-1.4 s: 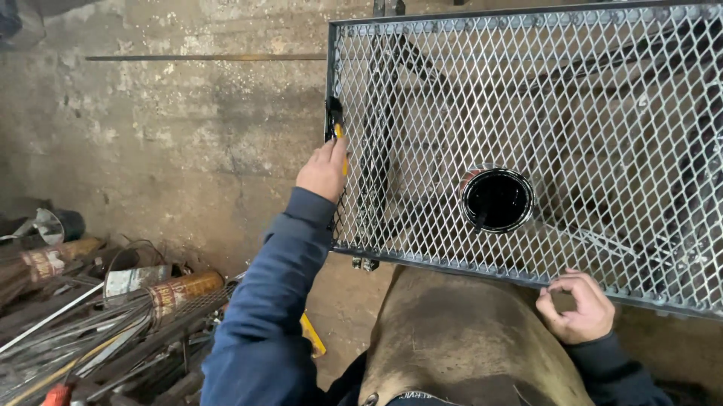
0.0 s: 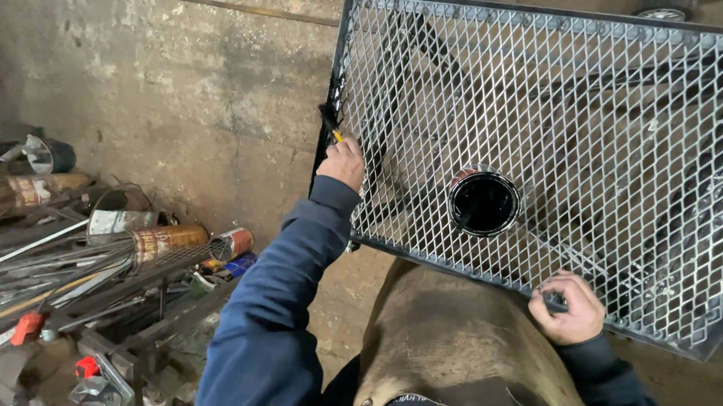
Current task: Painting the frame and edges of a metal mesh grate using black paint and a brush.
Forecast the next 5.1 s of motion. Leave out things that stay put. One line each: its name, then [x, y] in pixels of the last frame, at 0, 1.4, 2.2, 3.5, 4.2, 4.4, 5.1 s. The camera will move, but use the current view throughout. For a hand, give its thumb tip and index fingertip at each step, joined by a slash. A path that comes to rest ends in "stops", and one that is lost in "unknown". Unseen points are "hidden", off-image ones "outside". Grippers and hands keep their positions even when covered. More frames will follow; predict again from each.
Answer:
yellow-handled paintbrush: [337, 134] [346, 212] [476, 205] [461, 200] [296, 120] [301, 80] [321, 56]
left hand: [352, 157]/[346, 142] [355, 215]/[347, 209] [481, 208]/[480, 194] [464, 202]/[462, 192] [275, 124]/[288, 119] [293, 79]/[296, 76] [319, 48]/[316, 51]
right hand: [536, 292]/[547, 288] [531, 290]/[541, 287] [542, 298]/[552, 299] [550, 302]/[560, 303] [521, 292]/[532, 290] [510, 294]/[522, 294] [487, 296]/[502, 294]

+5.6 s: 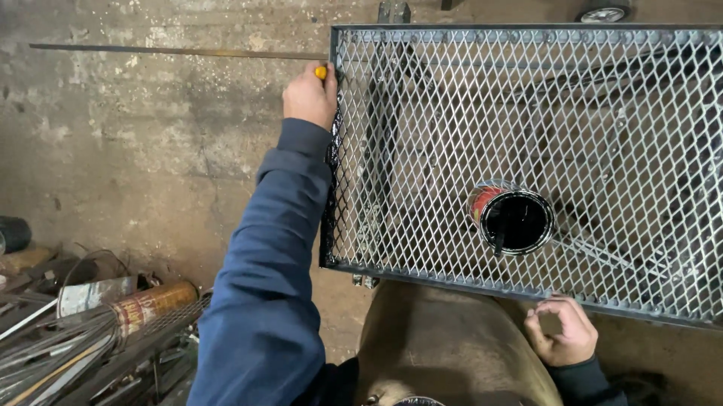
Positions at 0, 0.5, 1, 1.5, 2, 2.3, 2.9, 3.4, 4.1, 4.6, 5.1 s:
yellow-handled paintbrush: [324, 73] [326, 106] [330, 83] [327, 65] [324, 81] [324, 74] [331, 95] [330, 88] [320, 152] [332, 104] [322, 89]
left hand: [326, 66]/[318, 71] [327, 105]/[322, 102] [331, 80]/[327, 79] [328, 58]/[320, 66] [326, 70]/[315, 82] [326, 72]/[319, 80] [335, 97]/[324, 104] [331, 80]/[323, 86] [328, 149]/[326, 140] [334, 105]/[333, 100] [331, 86]/[328, 80]
right hand: [530, 309]/[543, 307] [530, 307]/[542, 303] [533, 308]/[545, 303] [538, 303]/[550, 301] [538, 307]/[551, 302] [539, 305]/[551, 301] [540, 302]/[553, 299] [544, 305]/[556, 302] stops

